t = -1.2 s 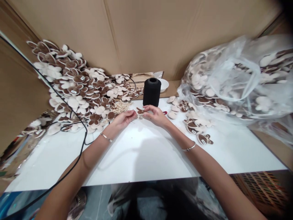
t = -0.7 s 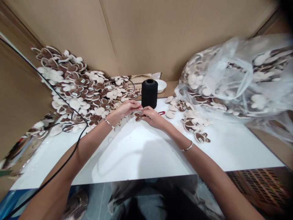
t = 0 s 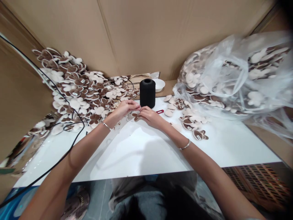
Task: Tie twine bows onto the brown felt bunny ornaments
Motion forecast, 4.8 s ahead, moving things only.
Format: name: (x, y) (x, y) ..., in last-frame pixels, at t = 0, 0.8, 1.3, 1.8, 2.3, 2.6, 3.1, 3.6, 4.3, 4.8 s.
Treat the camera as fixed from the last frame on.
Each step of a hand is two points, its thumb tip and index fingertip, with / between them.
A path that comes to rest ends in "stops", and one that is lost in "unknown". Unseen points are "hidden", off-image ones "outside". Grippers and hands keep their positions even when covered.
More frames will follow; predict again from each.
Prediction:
left hand: (139, 106)/(138, 106) (139, 123)/(137, 123) (133, 114)/(132, 112) (138, 110)/(137, 110) (139, 120)/(138, 120) (135, 118)/(135, 118) (136, 114)/(136, 111) (136, 118)/(136, 120) (138, 124)/(135, 120) (138, 117)/(136, 118)
right hand: (140, 117)/(136, 118) (140, 115)/(140, 114) (140, 114)/(140, 113) (140, 118)/(136, 118) (140, 115)/(139, 115) stops

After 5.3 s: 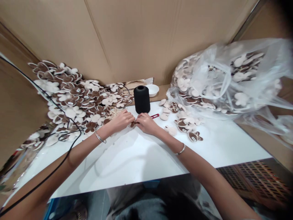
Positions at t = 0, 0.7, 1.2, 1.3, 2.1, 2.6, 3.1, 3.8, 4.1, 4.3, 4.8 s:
brown felt bunny ornament: (133, 123) (132, 121) (131, 120) (131, 120) (134, 114) (135, 115) (131, 127) (131, 126) (130, 125) stops
red thread snips: (154, 117) (154, 117) (154, 117) (154, 117) (154, 117) (154, 117) (154, 117) (154, 117) (154, 117) (154, 117) (148, 119)
left hand: (132, 121)/(132, 124) (130, 124)/(130, 126) (133, 120)/(132, 120) (133, 122)/(132, 119) (135, 121)/(137, 117) (133, 121)/(135, 121) (129, 120)/(131, 119) (131, 123)/(130, 121) (130, 122)/(129, 124) (130, 123)/(128, 122) (129, 122)/(129, 125)
right hand: (136, 123)/(135, 124) (136, 122)/(135, 121) (136, 122)/(135, 121) (135, 122)/(135, 121) (138, 115)/(137, 115) (139, 117)/(138, 118) (134, 126)/(133, 126) (132, 123)/(133, 126) (133, 123)/(134, 125) (132, 123)/(134, 125) (150, 116)/(147, 116)

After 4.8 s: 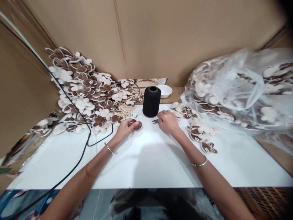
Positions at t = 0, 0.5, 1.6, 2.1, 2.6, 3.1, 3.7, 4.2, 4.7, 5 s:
brown felt bunny ornament: (137, 125) (138, 123) (144, 125) (146, 129) (138, 128) (128, 124) (116, 119) stops
red thread snips: (158, 121) (159, 123) (152, 126) (149, 129) (149, 117) (149, 118) (152, 122) (156, 122) stops
brown felt bunny with twine bow: hidden hidden hidden hidden hidden hidden hidden hidden (159, 111) (144, 124)
left hand: (139, 122)/(138, 125) (139, 120)/(136, 124) (143, 125)/(141, 130) (146, 130)/(143, 134) (137, 126)/(134, 131) (122, 109)/(127, 109) (138, 122)/(137, 118) (153, 120)/(155, 115) (148, 119)/(149, 115) (144, 118)/(142, 116)
right hand: (161, 119)/(157, 118) (167, 124)/(162, 120) (147, 118)/(153, 128) (144, 121)/(143, 131) (152, 116)/(153, 123) (151, 118)/(152, 124) (153, 118)/(153, 120) (176, 110)/(171, 105) (163, 108)/(162, 110) (147, 124)/(147, 126)

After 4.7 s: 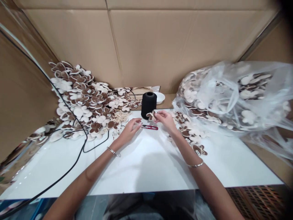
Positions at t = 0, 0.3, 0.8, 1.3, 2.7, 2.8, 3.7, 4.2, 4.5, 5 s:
brown felt bunny with twine bow: (152, 116) (138, 130) (135, 135) (137, 130) stops
left hand: (141, 124)/(143, 121) (137, 123)/(136, 122) (139, 126)/(136, 129) (136, 124)/(137, 127) (136, 125)/(136, 127) (136, 126)/(136, 128) (137, 125)/(136, 127) (134, 125)/(132, 125) stops
right hand: (155, 114)/(155, 115) (140, 129)/(141, 131) (135, 139)/(135, 139) (138, 134)/(135, 135) (141, 131)/(141, 131) (141, 131)/(141, 131) (143, 129)/(141, 132) (143, 127)/(142, 131) (140, 131)/(143, 133) (140, 131)/(144, 134)

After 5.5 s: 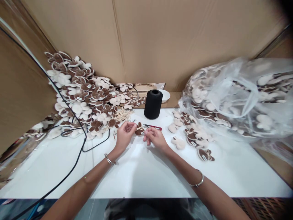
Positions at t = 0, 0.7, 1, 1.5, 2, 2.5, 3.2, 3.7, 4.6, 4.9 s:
brown felt bunny with twine bow: (139, 130) (137, 128) (137, 129) (138, 127) (141, 131) (140, 131) (139, 131) (139, 131) (143, 136) (143, 135)
left hand: (137, 125)/(135, 125) (144, 131)/(142, 133) (144, 130)/(141, 137) (142, 129)/(140, 137) (138, 127)/(139, 142) (138, 126)/(138, 134) (142, 132)/(138, 136) (139, 131)/(138, 137) (141, 131)/(141, 139) (143, 132)/(142, 139)
right hand: (144, 131)/(146, 134) (145, 130)/(147, 134) (145, 131)/(144, 137) (145, 130)/(145, 137) (145, 131)/(147, 136) (144, 132)/(144, 137) (142, 138)/(144, 141) (142, 138)/(142, 141) (145, 129)/(143, 137) (145, 130)/(144, 136)

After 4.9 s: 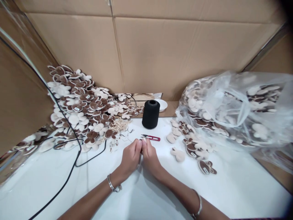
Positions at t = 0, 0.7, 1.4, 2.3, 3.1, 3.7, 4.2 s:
left hand: (141, 143)/(140, 151) (140, 142)/(137, 151) (144, 145)/(138, 151) (141, 142)/(136, 151) (141, 140)/(137, 149) (139, 143)/(139, 150) (137, 138)/(136, 148)

